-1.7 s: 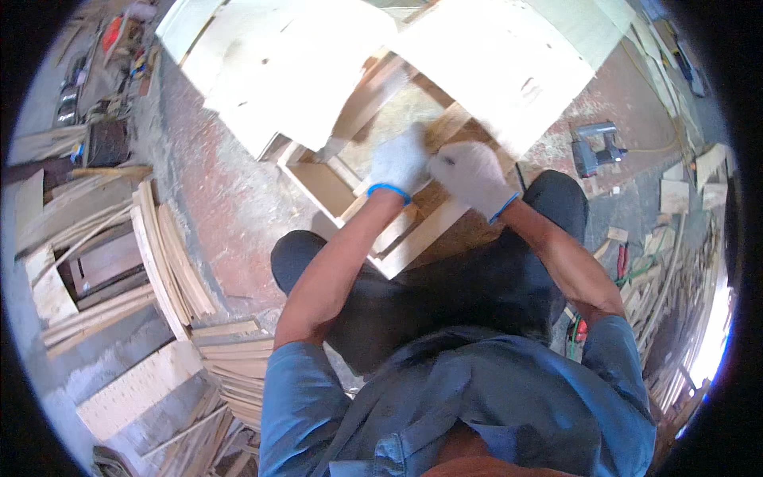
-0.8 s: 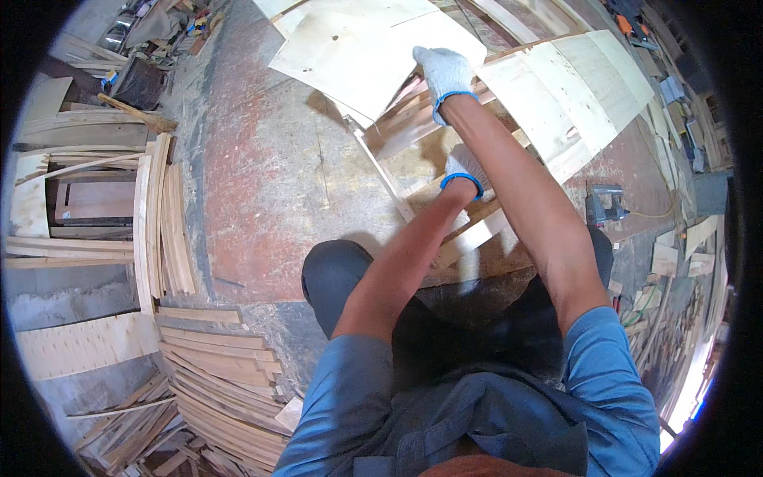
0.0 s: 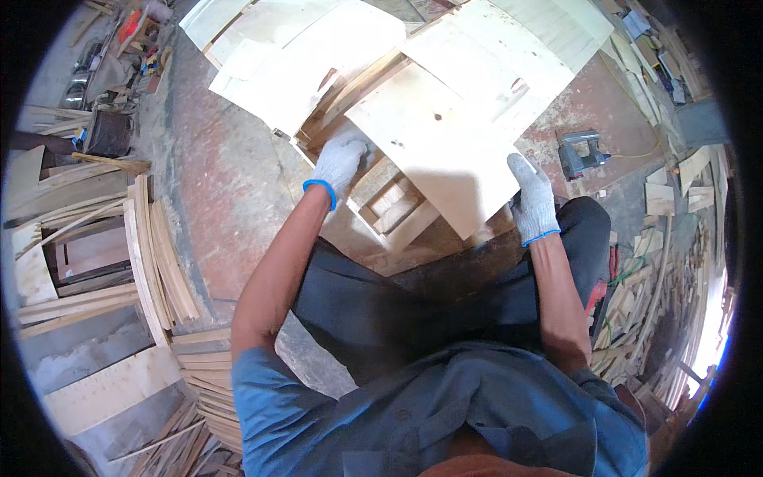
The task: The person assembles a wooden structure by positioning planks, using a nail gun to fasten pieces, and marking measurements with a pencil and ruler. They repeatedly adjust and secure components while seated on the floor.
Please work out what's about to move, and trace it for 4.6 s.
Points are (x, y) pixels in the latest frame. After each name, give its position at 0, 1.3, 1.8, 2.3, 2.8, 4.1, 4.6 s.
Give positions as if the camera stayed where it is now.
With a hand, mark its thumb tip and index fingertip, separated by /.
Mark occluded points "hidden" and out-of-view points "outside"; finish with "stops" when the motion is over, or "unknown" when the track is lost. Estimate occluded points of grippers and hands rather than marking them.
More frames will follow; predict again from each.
plywood panel with a round knot: (439, 143) (423, 123) (420, 123) (421, 124) (419, 121) (424, 117) (424, 117)
plywood panel with dark streaks: (265, 83) (265, 83) (265, 83) (265, 83) (265, 83) (266, 89) (319, 156)
left hand: (364, 141)/(374, 143) (364, 116)/(370, 111) (365, 114)/(370, 114) (359, 118)/(364, 116) (360, 115)/(365, 112) (292, 151)/(303, 146) (243, 141)/(265, 134)
right hand: (510, 155)/(505, 149) (495, 167)/(492, 177) (495, 172)/(489, 171) (491, 169)/(492, 158) (487, 174)/(488, 159) (316, 108)/(302, 88) (407, 148)/(408, 146)

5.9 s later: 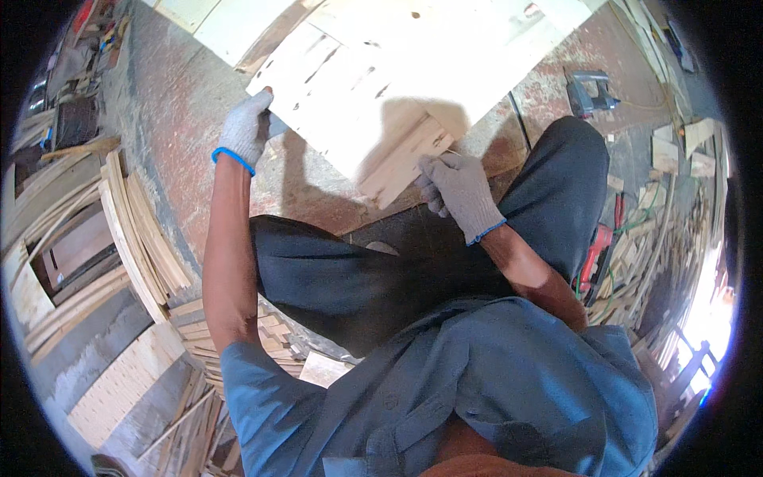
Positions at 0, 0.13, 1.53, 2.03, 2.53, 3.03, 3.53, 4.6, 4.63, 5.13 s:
plywood panel with a round knot: (429, 38) (429, 38) (424, 43) (429, 54) (423, 54) (426, 61) (427, 56) (434, 60) stops
left hand: (269, 86)/(280, 86) (268, 87)/(278, 86) (210, 110)/(203, 106) (434, 17)/outside (421, 16)/outside (423, 18)/outside (427, 14)/outside (415, 14)/outside (417, 14)/outside (418, 7)/outside
right hand: (424, 157)/(423, 180) (422, 160)/(423, 181) (479, 110)/(474, 127) (485, 96)/(485, 120) (480, 97)/(479, 111) (480, 106)/(473, 118) (518, 75)/(497, 60) (600, 115)/(596, 114) (595, 122)/(595, 122) (594, 110)/(591, 96)

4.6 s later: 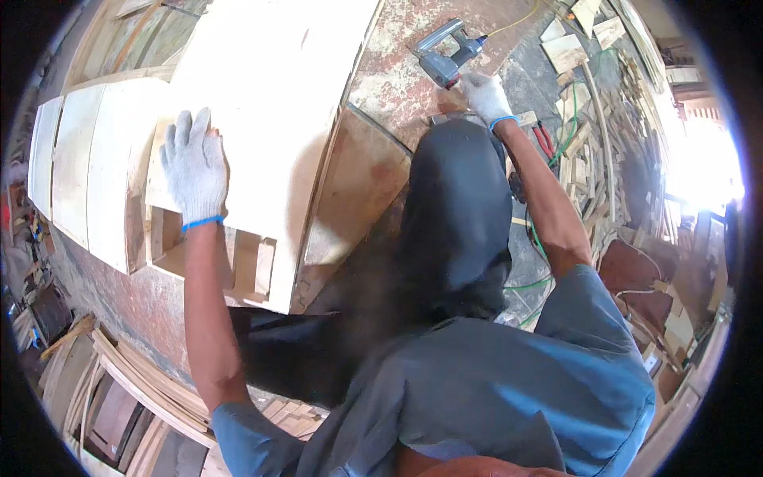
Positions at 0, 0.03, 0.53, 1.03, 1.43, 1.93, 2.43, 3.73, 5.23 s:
gray-blue pneumatic nail gun: (446, 54) (446, 54) (441, 60) (430, 100) (429, 168) (341, 182) (390, 189) (337, 237) (230, 163)
left hand: (212, 134)/(202, 113) (213, 133)/(204, 112) (207, 131)/(198, 110) (227, 129)/(228, 102) (232, 129)/(232, 100) (232, 125)/(229, 98) (235, 125)/(234, 97) (230, 133)/(227, 112) (188, 168)/(184, 147)
right hand: (455, 77)/(452, 76) (457, 83)/(458, 82) (456, 66)/(445, 54) (436, 110)/(447, 113) (423, 176)/(428, 182) (327, 195)/(339, 188) (384, 196)/(395, 187) (364, 251)/(369, 225) (249, 145)/(275, 145)

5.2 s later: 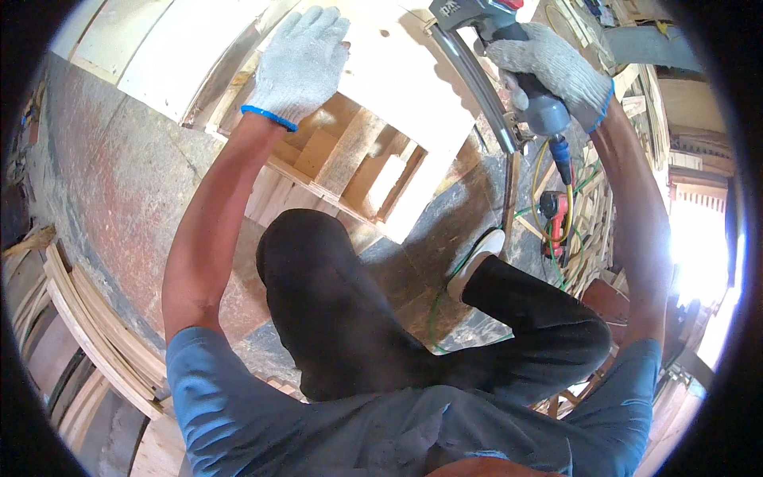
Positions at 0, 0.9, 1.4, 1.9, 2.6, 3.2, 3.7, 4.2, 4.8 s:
gray-blue pneumatic nail gun: (495, 54) (461, 112) (416, 8) outside (339, 31) (314, 54) (324, 51) (336, 37) (535, 200)
left hand: (344, 42)/(346, 21) (348, 46)/(348, 28) (187, 29)/(186, 13) (183, 29)/(181, 15) (183, 32)/(187, 36) (179, 30)/(185, 39) (176, 29)/(181, 41) (176, 29)/(179, 41) (183, 25)/(180, 7)
right hand: (489, 54)/(501, 69) (457, 140)/(470, 149) outside outside (317, 1)/(324, 16) (301, 20)/(308, 33) (314, 17)/(324, 31) (319, 3)/(326, 13) (530, 211)/(534, 204)

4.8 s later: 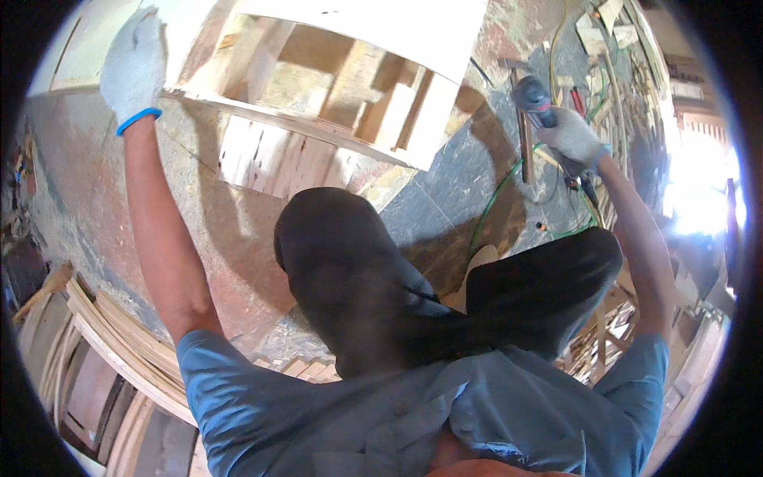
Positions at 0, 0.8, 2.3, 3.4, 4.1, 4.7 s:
plywood panel with dark streaks: (292, 161) (284, 169) (305, 94) (270, 99) (268, 90) (283, 97)
gray-blue pneumatic nail gun: (544, 117) (471, 196) stops
left hand: (147, 27)/(141, 15) (234, 172)/(220, 171) (208, 124)/(223, 121) (190, 114)/(205, 112) (188, 118)/(194, 106) (199, 114)/(213, 109)
right hand: (541, 130)/(544, 124) (358, 190)/(365, 193) (424, 113)/(438, 144) (432, 109)/(431, 119) (429, 88)/(418, 107) (425, 80)/(435, 114)

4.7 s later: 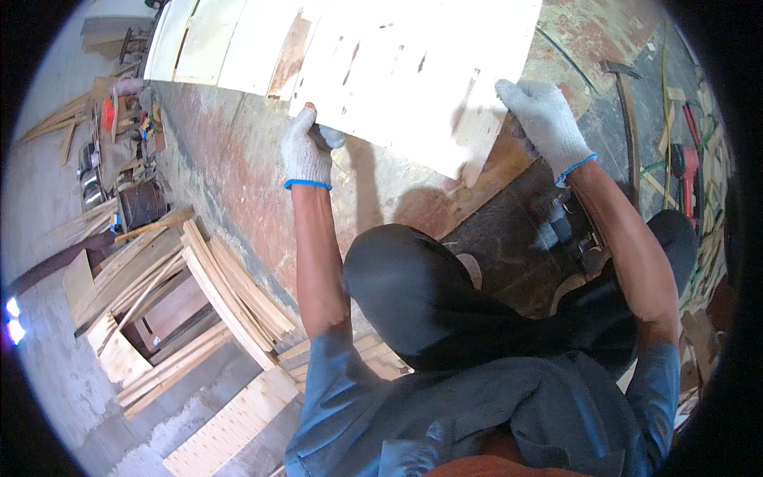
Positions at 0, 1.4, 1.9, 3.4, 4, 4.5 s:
plywood panel with dark streaks: (399, 93) (401, 102) (361, 107) (395, 83) (426, 26) (374, 94)
left hand: (308, 104)/(322, 101) (360, 77)/(353, 57) (340, 76)/(335, 61) (466, 117)/(465, 90) (619, 189)/(601, 143) (416, 190)/(409, 165)
right hand: (498, 82)/(516, 119) (496, 113)/(498, 120) (614, 112)/(595, 117) (525, 403)/(523, 396) unknown

